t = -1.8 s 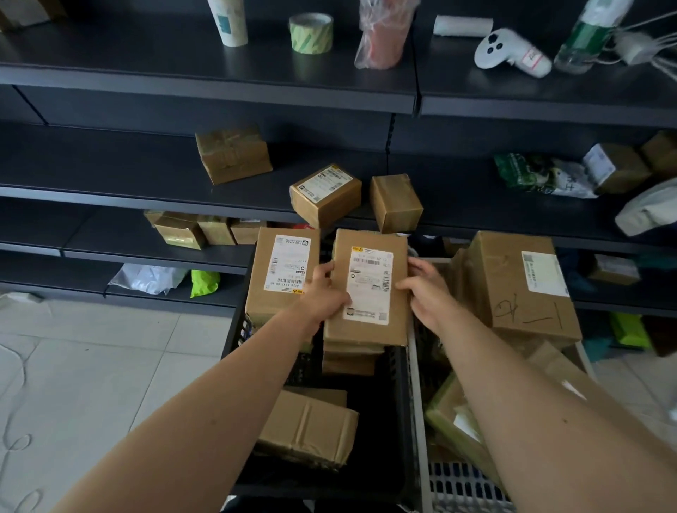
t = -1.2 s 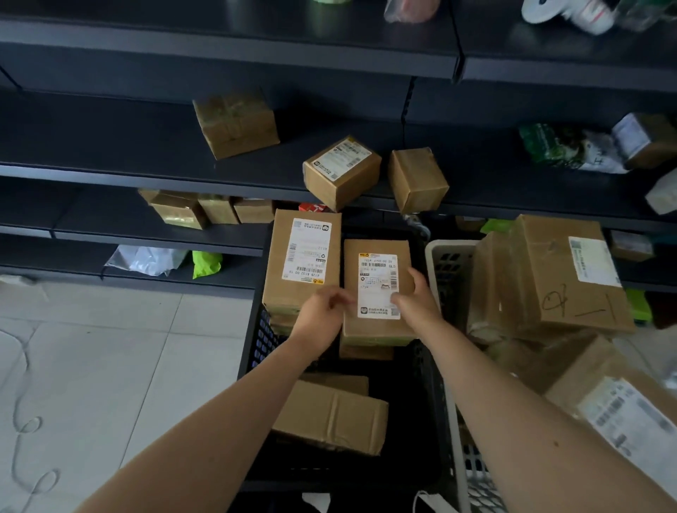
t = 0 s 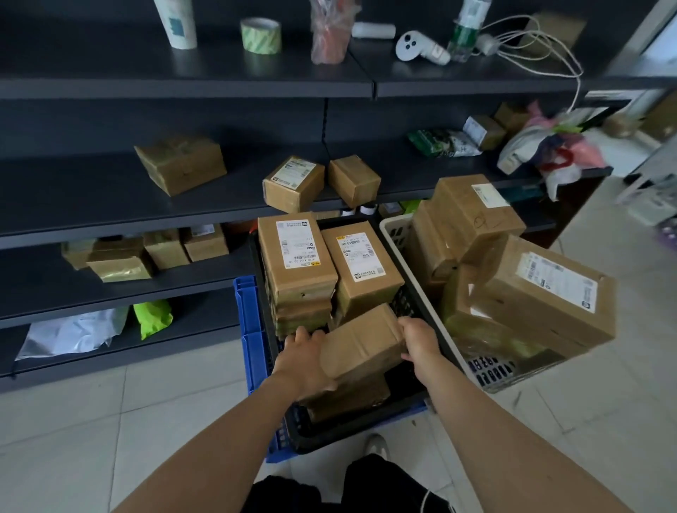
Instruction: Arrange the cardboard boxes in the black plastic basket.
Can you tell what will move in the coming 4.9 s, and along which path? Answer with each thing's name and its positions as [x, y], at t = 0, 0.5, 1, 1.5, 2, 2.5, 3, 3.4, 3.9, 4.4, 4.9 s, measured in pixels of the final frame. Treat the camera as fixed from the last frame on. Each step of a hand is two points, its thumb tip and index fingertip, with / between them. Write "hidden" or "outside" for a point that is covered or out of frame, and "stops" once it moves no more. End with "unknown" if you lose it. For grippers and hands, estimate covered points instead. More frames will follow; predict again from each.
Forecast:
long taped cardboard box: [360, 347] [366, 247] [375, 236] stops
small flat cardboard box: [351, 399] [351, 399] [351, 399] [351, 399] [350, 375] [342, 361] [324, 364] [319, 364] [322, 370] [318, 376] [318, 376]
left hand: [339, 387]/[325, 338] [338, 257]/[324, 255] [353, 261]/[346, 260] [318, 344]/[324, 353] [311, 345]/[294, 365] [333, 331]/[308, 342] [341, 371]/[341, 354] [345, 377]/[340, 360] [316, 354]/[321, 344] [279, 286]/[273, 281] [274, 261]/[268, 263]
right hand: [400, 318]/[395, 327] [407, 255]/[398, 261] [398, 253]/[405, 233] [409, 307]/[402, 309] [369, 365]/[380, 372] [370, 346]/[365, 377] [351, 356]/[335, 370] [344, 349]/[326, 370] [340, 350]/[335, 351] [318, 298]/[339, 284] [327, 265]/[338, 273]

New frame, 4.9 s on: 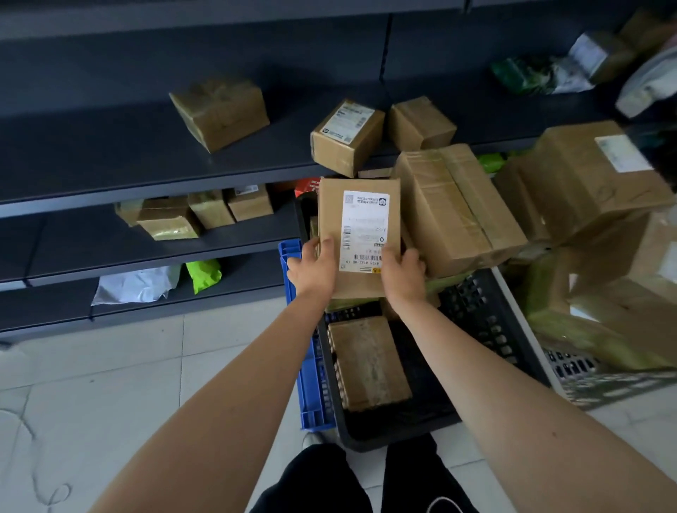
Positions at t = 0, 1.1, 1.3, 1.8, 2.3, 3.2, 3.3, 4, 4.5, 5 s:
long taped cardboard box: [458, 209] [458, 209] [458, 209] [468, 198] [497, 171] [420, 241] [434, 247] [446, 355] [449, 362] [437, 342]
cardboard box with A132 shipping label: [360, 237] [386, 347] [379, 339] [368, 336] stops
left hand: [324, 236]/[316, 237] [377, 362]/[351, 338] [372, 349]/[346, 323] [403, 260]/[391, 254] [484, 204]/[473, 209] [420, 247]/[426, 249] [424, 235]/[438, 246] [421, 334]/[420, 335] [465, 336]/[430, 335] [441, 330]/[407, 310]
right hand: [388, 243]/[398, 251] [403, 347]/[413, 346] [393, 340]/[401, 338] [457, 250]/[453, 248] [486, 206]/[514, 180] [479, 207]/[462, 182] [486, 217]/[473, 184] [480, 308]/[467, 303] [471, 324]/[462, 340] [462, 302]/[462, 295]

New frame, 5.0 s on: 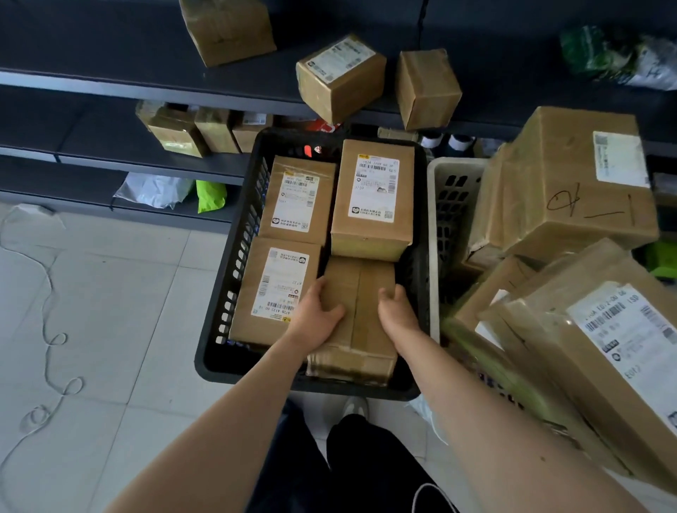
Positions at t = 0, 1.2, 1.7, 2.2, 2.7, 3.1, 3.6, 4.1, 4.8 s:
long taped cardboard box: [357, 319] [357, 324] [358, 330] [357, 329] [356, 329] [356, 332] [355, 335] stops
left hand: [344, 304]/[325, 275] [356, 278]/[345, 256] [353, 285]/[348, 271] [348, 259]/[341, 265] [350, 261]/[345, 272] [347, 270]/[347, 277] [353, 265]/[348, 277] [346, 273]/[349, 274] [360, 269]/[355, 280]
right hand: [388, 287]/[400, 282] [375, 262]/[387, 260] [373, 266]/[377, 266] [379, 262]/[371, 271] [374, 261]/[367, 275] [378, 269]/[373, 268] [380, 268]/[374, 272] [376, 270]/[374, 271] [373, 273]/[367, 275]

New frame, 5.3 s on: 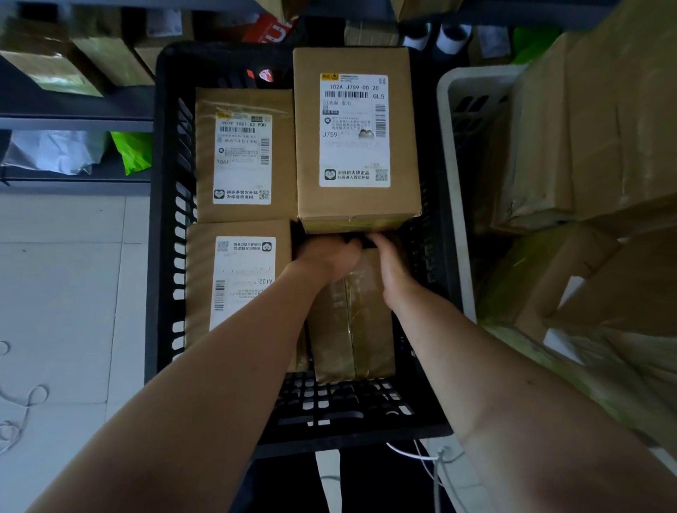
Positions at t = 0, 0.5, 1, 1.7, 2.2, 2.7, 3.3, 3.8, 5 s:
cardboard box with J759 shipping label: [357, 136] [357, 136] [357, 136] [357, 136] [357, 136] [357, 136] [357, 136] [359, 144] [364, 291]
long taped cardboard box: [352, 317] [352, 319] [351, 320] [349, 324] [351, 321] [354, 318] [355, 316] [352, 371] [352, 371]
left hand: [352, 239]/[348, 244] [355, 238]/[348, 247] [367, 242]/[353, 266] [356, 237]/[347, 247] [339, 260]/[346, 242] [346, 250]/[349, 241] [358, 287]/[349, 253] [301, 213]/[293, 193] [347, 316]/[312, 297]
right hand: [362, 228]/[364, 233] [362, 234]/[375, 227] [367, 244]/[361, 247] [383, 237]/[382, 244] [374, 244]/[377, 245] [373, 240]/[367, 252] [364, 265]/[395, 239] [400, 233]/[409, 183] [386, 294]/[406, 280]

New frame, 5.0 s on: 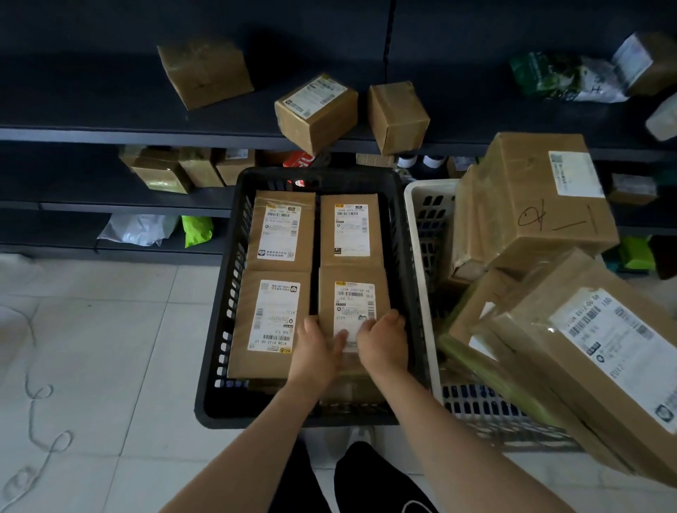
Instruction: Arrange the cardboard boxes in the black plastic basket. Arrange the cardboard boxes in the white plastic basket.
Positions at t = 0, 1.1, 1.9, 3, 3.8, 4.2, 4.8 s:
cardboard box with J759 shipping label: [354, 315] [349, 330] [350, 317] stops
box stack with handwritten top box: [537, 206] [537, 206] [537, 206] [537, 206] [537, 206] [537, 206] [495, 212]
left hand: [342, 332]/[319, 320] [291, 317]/[273, 286] [308, 324]/[316, 292] [598, 262]/[589, 280] [502, 204]/[471, 207] [457, 192]/[452, 217] [484, 181]/[504, 209]
right hand: [371, 320]/[387, 314] [381, 320]/[387, 333] [323, 340]/[351, 296] [676, 258]/[660, 247] [643, 190]/[636, 204] [596, 183]/[572, 201] [576, 180]/[522, 208]

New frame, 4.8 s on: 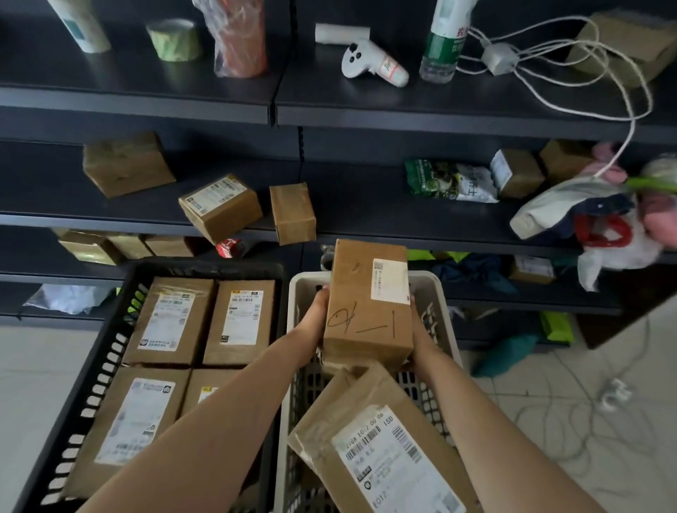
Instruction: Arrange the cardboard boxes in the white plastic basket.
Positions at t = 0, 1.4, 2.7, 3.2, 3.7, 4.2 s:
box stack with handwritten top box: [368, 305] [272, 283] [267, 291] [276, 288] [352, 279] [382, 299]
left hand: [331, 286]/[351, 311] [220, 252]/[257, 268] [226, 249]/[246, 271] [212, 263]/[237, 284] [315, 261]/[320, 282] [341, 304]/[347, 314]
right hand: [407, 288]/[380, 306] [328, 250]/[313, 289] [331, 267]/[324, 291] [315, 270]/[312, 295] [389, 263]/[376, 287] [413, 288]/[399, 305]

